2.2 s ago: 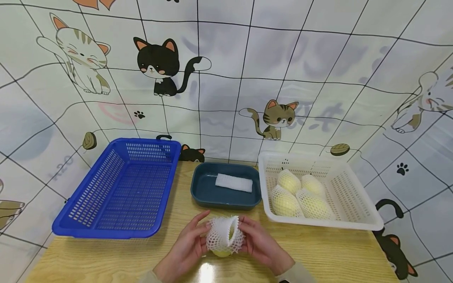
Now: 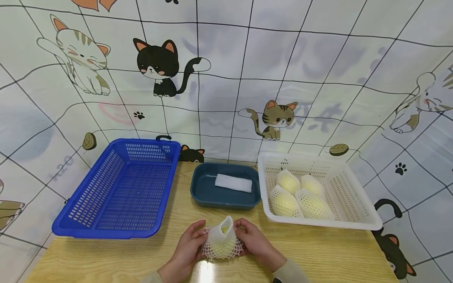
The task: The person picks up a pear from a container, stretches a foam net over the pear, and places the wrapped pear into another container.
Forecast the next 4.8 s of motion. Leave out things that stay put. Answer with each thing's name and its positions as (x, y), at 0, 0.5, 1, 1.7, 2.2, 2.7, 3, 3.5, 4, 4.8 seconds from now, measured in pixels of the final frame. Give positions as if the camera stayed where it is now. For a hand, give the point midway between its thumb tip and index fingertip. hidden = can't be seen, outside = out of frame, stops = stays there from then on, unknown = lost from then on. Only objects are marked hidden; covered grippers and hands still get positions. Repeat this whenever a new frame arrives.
left hand: (209, 229) (210, 233) (211, 232) (212, 233) (212, 235) (215, 233) (217, 232) (213, 239) (222, 239) (221, 238)
right hand: (235, 230) (235, 226) (237, 231) (236, 228) (236, 231) (236, 232) (236, 233) (237, 233) (233, 238) (229, 243)

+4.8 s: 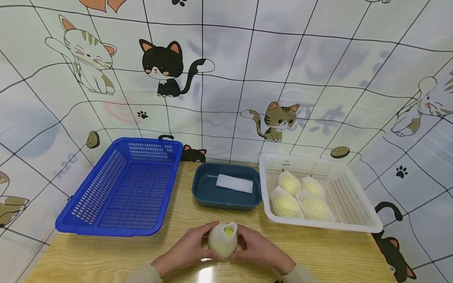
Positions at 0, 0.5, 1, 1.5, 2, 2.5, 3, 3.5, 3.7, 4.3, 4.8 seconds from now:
yellow pear: (223, 242) (224, 231) (224, 224) (219, 222) (219, 217) (217, 213) (217, 214) (218, 214) (220, 215) (227, 219) (232, 215)
white foam net sleeve: (223, 241) (224, 229) (224, 223) (219, 220) (219, 215) (217, 212) (217, 212) (218, 213) (220, 214) (227, 218) (232, 214)
left hand: (222, 238) (220, 227) (219, 219) (219, 214) (220, 209) (218, 205) (218, 204) (219, 205) (220, 206) (218, 204) (220, 219)
right hand: (230, 243) (233, 227) (235, 221) (237, 219) (234, 224) (234, 227) (231, 234) (239, 207) (236, 205) (233, 208) (239, 205)

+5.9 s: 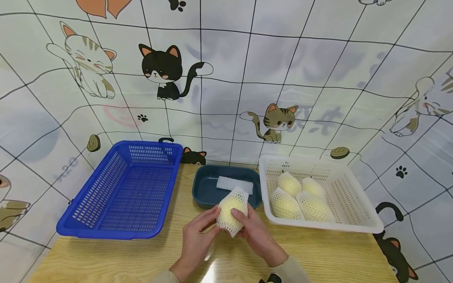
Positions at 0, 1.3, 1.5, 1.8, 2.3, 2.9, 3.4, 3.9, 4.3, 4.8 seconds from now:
yellow pear: (232, 214) (231, 213) (228, 217) (227, 221) (224, 218) (226, 217) (230, 219) (235, 220) (241, 217) (267, 208)
white foam net sleeve: (232, 212) (231, 212) (228, 216) (227, 219) (224, 217) (226, 217) (230, 219) (235, 220) (241, 217) (266, 208)
left hand: (224, 218) (223, 209) (224, 213) (224, 220) (223, 222) (225, 225) (225, 222) (225, 222) (212, 212) (205, 210)
right hand: (236, 204) (234, 205) (233, 208) (231, 216) (229, 222) (230, 225) (236, 216) (238, 213) (245, 209) (273, 200)

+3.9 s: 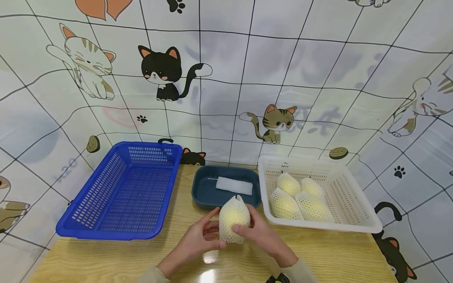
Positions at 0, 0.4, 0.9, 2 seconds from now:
yellow pear: (234, 220) (241, 217) (266, 208) (338, 192)
white foam net sleeve: (234, 220) (241, 218) (265, 209) (338, 192)
left hand: (225, 223) (211, 212) (205, 211) (204, 210)
right hand: (238, 214) (244, 209) (272, 200) (346, 188)

